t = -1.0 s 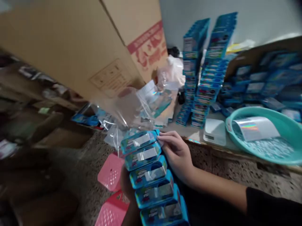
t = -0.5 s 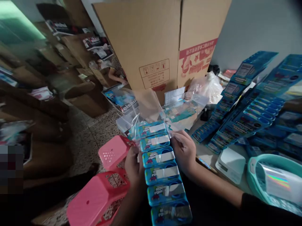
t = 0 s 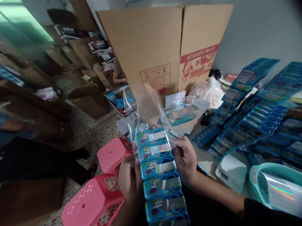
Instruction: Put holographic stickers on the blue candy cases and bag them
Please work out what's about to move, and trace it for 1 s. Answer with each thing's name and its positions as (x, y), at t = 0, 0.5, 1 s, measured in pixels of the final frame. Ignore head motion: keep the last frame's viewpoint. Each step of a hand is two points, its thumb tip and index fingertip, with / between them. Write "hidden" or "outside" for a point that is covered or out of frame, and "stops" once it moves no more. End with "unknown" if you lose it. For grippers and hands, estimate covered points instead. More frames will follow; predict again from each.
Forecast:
pack of blue candy cases: (159, 176) (162, 186) (164, 199)
clear plastic bag: (148, 116) (155, 118) (150, 124)
left hand: (137, 160)/(142, 167) (135, 160)/(138, 157) (138, 182)/(140, 193)
right hand: (174, 144)/(170, 145) (179, 157)/(174, 157) (179, 165)/(174, 165)

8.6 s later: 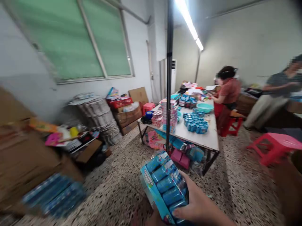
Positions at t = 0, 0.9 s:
pack of blue candy cases: (164, 186) (133, 172)
clear plastic bag: (165, 179) (133, 169)
left hand: (173, 201)/(176, 197) (113, 176)/(129, 168)
right hand: (178, 217)/(172, 171) (145, 178)/(140, 160)

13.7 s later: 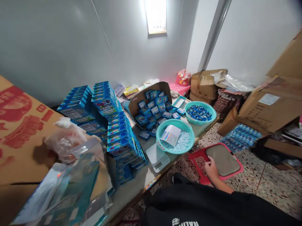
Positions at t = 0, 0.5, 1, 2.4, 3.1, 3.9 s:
holographic sticker sheets: (171, 135) (170, 135) hidden (178, 158) (182, 123) (165, 143)
right hand: (204, 159)/(199, 155) (170, 145)/(167, 133) (175, 122)/(173, 122) (180, 148)/(177, 146) (209, 127)/(205, 128) (183, 141)/(178, 145)

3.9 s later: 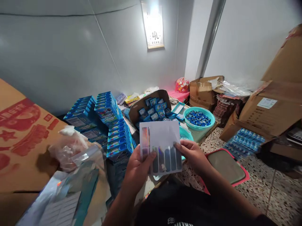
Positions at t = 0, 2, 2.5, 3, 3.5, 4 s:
holographic sticker sheets: (160, 148) (151, 171) (147, 174) (154, 131) (164, 158) (170, 158)
left hand: (156, 151)/(152, 144) (107, 177)/(108, 152) (141, 176)/(135, 178) (163, 153)/(162, 137) (155, 153)/(161, 153) (146, 155)/(153, 154)
right hand: (176, 145)/(173, 149) (179, 166)/(172, 169) (159, 170)/(145, 143) (176, 153)/(165, 136) (166, 149)/(159, 146) (161, 151)/(154, 151)

